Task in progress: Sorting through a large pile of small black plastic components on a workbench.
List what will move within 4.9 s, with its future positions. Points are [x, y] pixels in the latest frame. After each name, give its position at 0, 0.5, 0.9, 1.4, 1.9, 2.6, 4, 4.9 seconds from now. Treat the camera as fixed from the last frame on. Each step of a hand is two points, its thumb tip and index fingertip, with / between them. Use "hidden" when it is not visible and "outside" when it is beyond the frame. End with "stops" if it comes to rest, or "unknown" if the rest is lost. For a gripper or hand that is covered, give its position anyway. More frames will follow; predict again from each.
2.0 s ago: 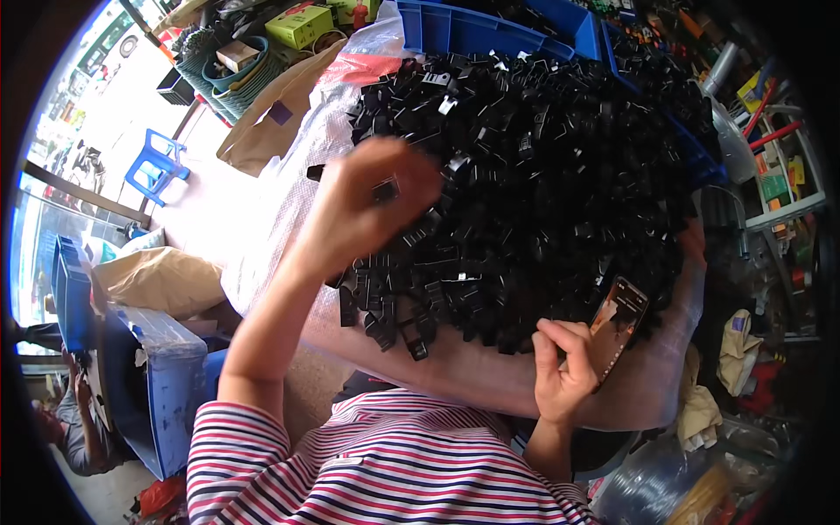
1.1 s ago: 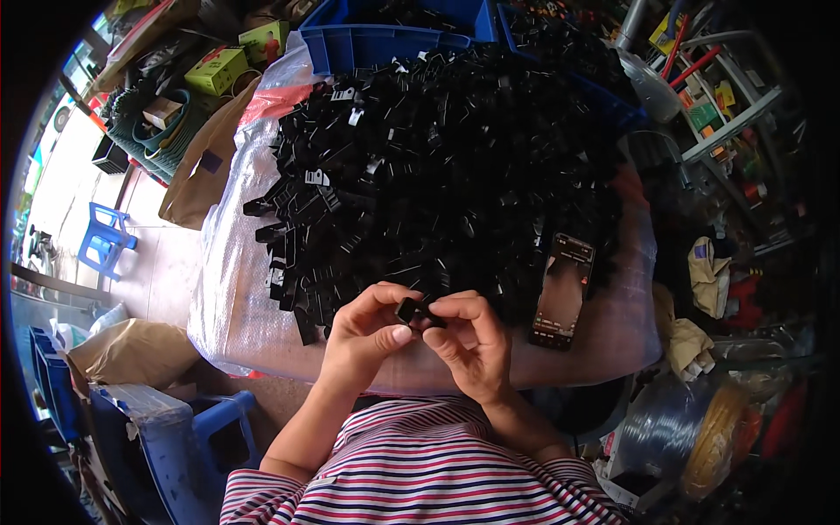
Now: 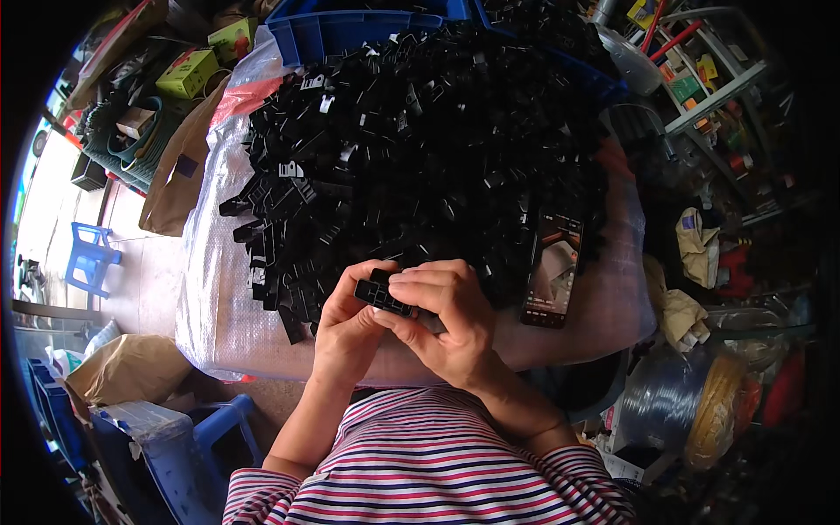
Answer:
black plastic clip assembly: [382, 293] [385, 296] [369, 309] [306, 294] [315, 315] [375, 309] [379, 321] [377, 334]
black plastic clip: hidden hidden hidden hidden [426, 322] [414, 315] [396, 314] [394, 329]
left hand: [381, 304]/[383, 262] [380, 317]/[375, 272] [361, 317]/[364, 274] [299, 289]/[299, 270] [342, 306]/[327, 267] [387, 326]/[393, 275] [376, 329]/[389, 286] [402, 343]/[384, 296]
right hand: [380, 312]/[395, 284] [388, 319]/[401, 288] [376, 334]/[381, 292] [485, 163]/[481, 137] [439, 313]/[415, 307] [413, 341]/[424, 301] [400, 355]/[398, 338] [397, 346]/[404, 315]

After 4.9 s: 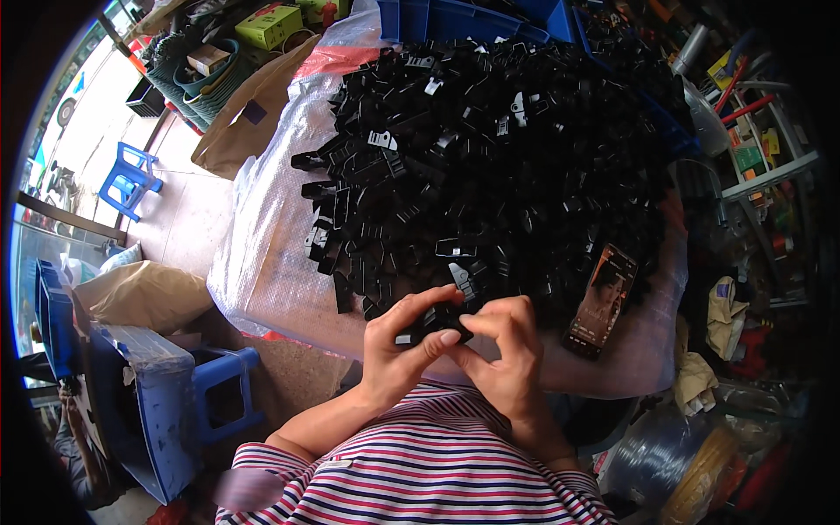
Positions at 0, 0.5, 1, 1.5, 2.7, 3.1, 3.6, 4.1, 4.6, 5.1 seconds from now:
black plastic clip assembly: [434, 323] [379, 284] [414, 286] [413, 273] [429, 295] [415, 17] hidden hidden hidden hidden
black plastic clip: [453, 322] [389, 286] [418, 278] [420, 267] [436, 293] [418, 17] hidden hidden hidden hidden
black plastic clip assembly: hidden hidden hidden hidden hidden hidden hidden [465, 213] [429, 256] [456, 266]
left hand: [459, 337]/[452, 288] [386, 295]/[381, 256] [426, 296]/[429, 267] [431, 284]/[427, 251] [443, 305]/[443, 271] outside [470, 217]/[486, 191] [469, 230]/[465, 198] [400, 244]/[429, 217] [428, 267]/[456, 241]
right hand: [448, 339]/[468, 310] [493, 246]/[489, 216] [507, 213]/[513, 178] [497, 251]/[496, 205] [457, 316]/[464, 271] [536, 263]/[535, 252] [569, 261]/[570, 246] [598, 233]/[597, 209] [547, 169]/[554, 154] [473, 264]/[475, 232]

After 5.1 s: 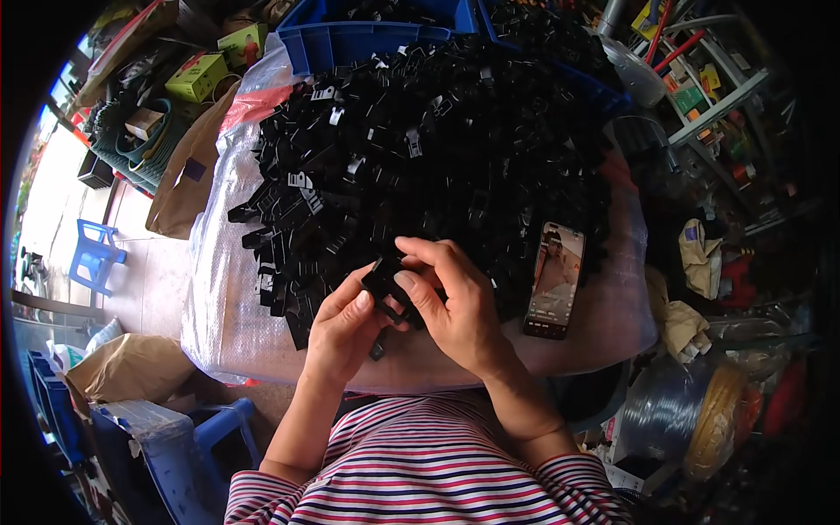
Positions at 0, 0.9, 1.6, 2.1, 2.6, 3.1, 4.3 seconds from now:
black plastic clip assembly: [387, 286] [395, 297] [341, 309] [365, 295] [372, 300] [389, 295] [382, 314]
left hand: [360, 293]/[386, 261] [395, 307]/[393, 262] [325, 279]/[349, 271] [356, 298]/[369, 267] [384, 309]/[387, 272] [393, 308]/[392, 268] [400, 331]/[392, 278]
right hand: [401, 281]/[394, 250] [403, 319]/[409, 285] [385, 210]/[379, 182] [486, 166]/[498, 145] [424, 269]/[434, 240] [410, 313]/[424, 277] [408, 319]/[407, 295]

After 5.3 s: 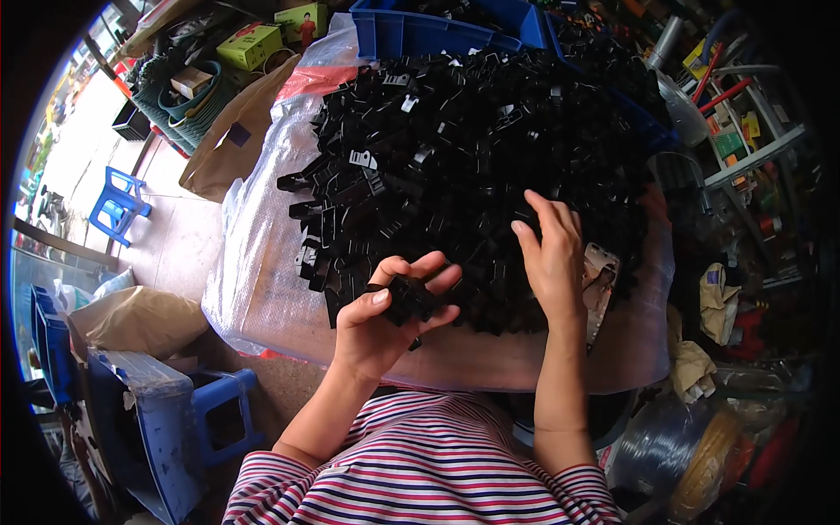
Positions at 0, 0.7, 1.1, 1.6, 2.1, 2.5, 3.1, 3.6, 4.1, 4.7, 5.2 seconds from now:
black plastic clip assembly: [411, 298] [417, 292] [417, 293] [415, 308] [376, 224] hidden hidden hidden hidden hidden hidden
black plastic clip assembly: hidden hidden hidden hidden hidden hidden [375, 156] [436, 274] [452, 291] [438, 302] [450, 297]
left hand: [384, 295]/[406, 259] [408, 295]/[422, 254] [426, 306]/[427, 262] [430, 324]/[424, 283] [346, 212]/[367, 189] outside [384, 161]/[374, 146] [450, 298]/[440, 255] [459, 309]/[459, 261] [463, 317]/[455, 252] [470, 326]/[455, 253]
right hand: [522, 225]/[531, 196] [504, 148]/[508, 133] [447, 308]/[459, 275] [435, 324]/[447, 292] [549, 225]/[555, 200] [570, 216]/[566, 202] [541, 255]/[515, 246] [465, 307]/[479, 271] [461, 309]/[473, 280] [451, 321]/[448, 296] [456, 319]/[462, 290]

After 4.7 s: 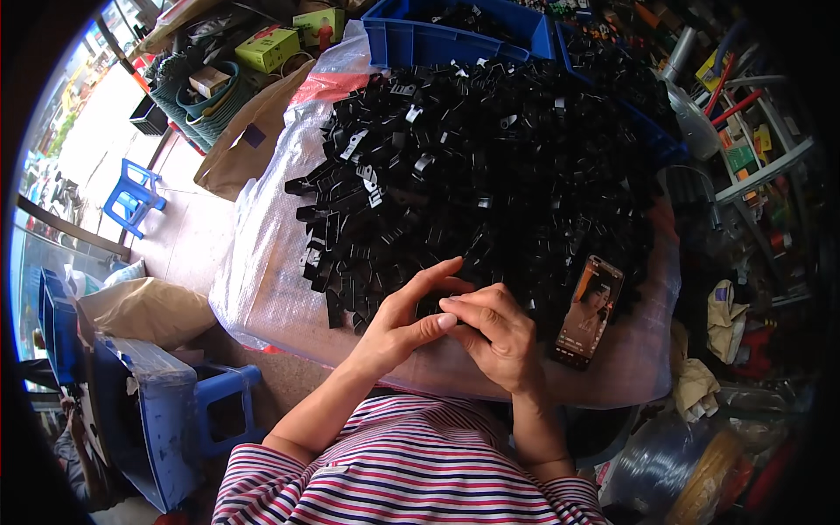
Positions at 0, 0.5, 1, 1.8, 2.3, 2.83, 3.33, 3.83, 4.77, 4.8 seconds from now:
black plastic clip assembly: [436, 307] [448, 303] [442, 298] [355, 225] [403, 249] [422, 289] [429, 292] [419, 302] [418, 360] [419, 360]
black plastic clip: hidden hidden hidden hidden hidden [480, 266] [456, 294] [451, 311] [424, 372] [425, 373]
left hand: [458, 323]/[456, 260] [464, 333]/[455, 261] [446, 304]/[443, 251] [396, 223]/[382, 202] [428, 272]/[422, 231] [438, 306]/[441, 270] [443, 309]/[443, 271] [433, 310]/[433, 270] [410, 344]/[453, 338] [411, 345]/[455, 336]
right hand: [448, 327]/[445, 302] [453, 325]/[459, 297] [447, 322]/[463, 273] [484, 173]/[501, 158] [430, 262]/[463, 231] [478, 294]/[500, 267] [450, 312]/[465, 281] [436, 322]/[445, 287] [451, 366]/[426, 345] [453, 366]/[428, 344]

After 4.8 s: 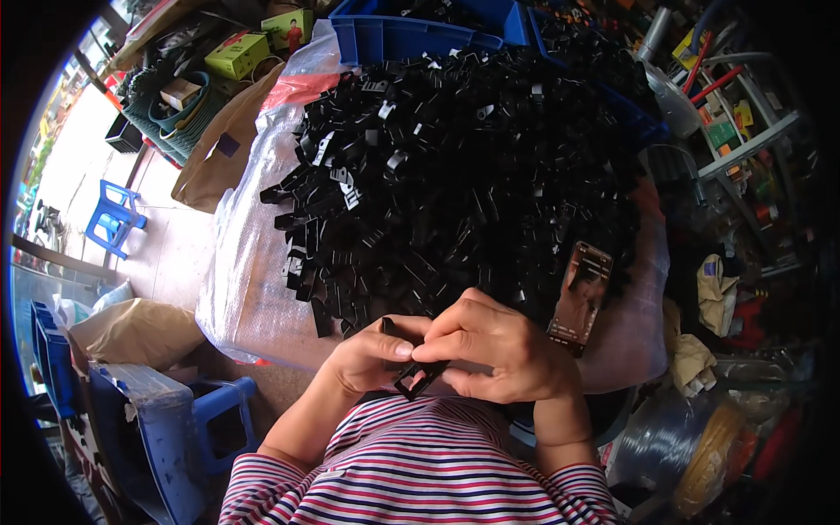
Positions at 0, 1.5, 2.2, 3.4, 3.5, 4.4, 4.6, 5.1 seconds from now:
black plastic clip assembly: [413, 364] [402, 306] [382, 24] hidden hidden hidden hidden hidden
black plastic clip: [420, 375] [429, 306] [388, 24] hidden hidden hidden hidden hidden
black plastic clip assembly: hidden hidden hidden [408, 299] [408, 300] [429, 300] [433, 312] [351, 282]
left hand: [404, 349]/[448, 335] [426, 318]/[415, 283] outside [403, 302]/[424, 273] [400, 300]/[423, 272] [422, 309]/[435, 265] [423, 319]/[430, 281] [369, 293]/[371, 252]
right hand: [449, 367]/[421, 347] [431, 324]/[439, 293] [512, 225]/[522, 192] [505, 199]/[504, 177] [498, 196]/[497, 174] [431, 318]/[440, 291] [422, 325]/[438, 292] [447, 234]/[454, 202]

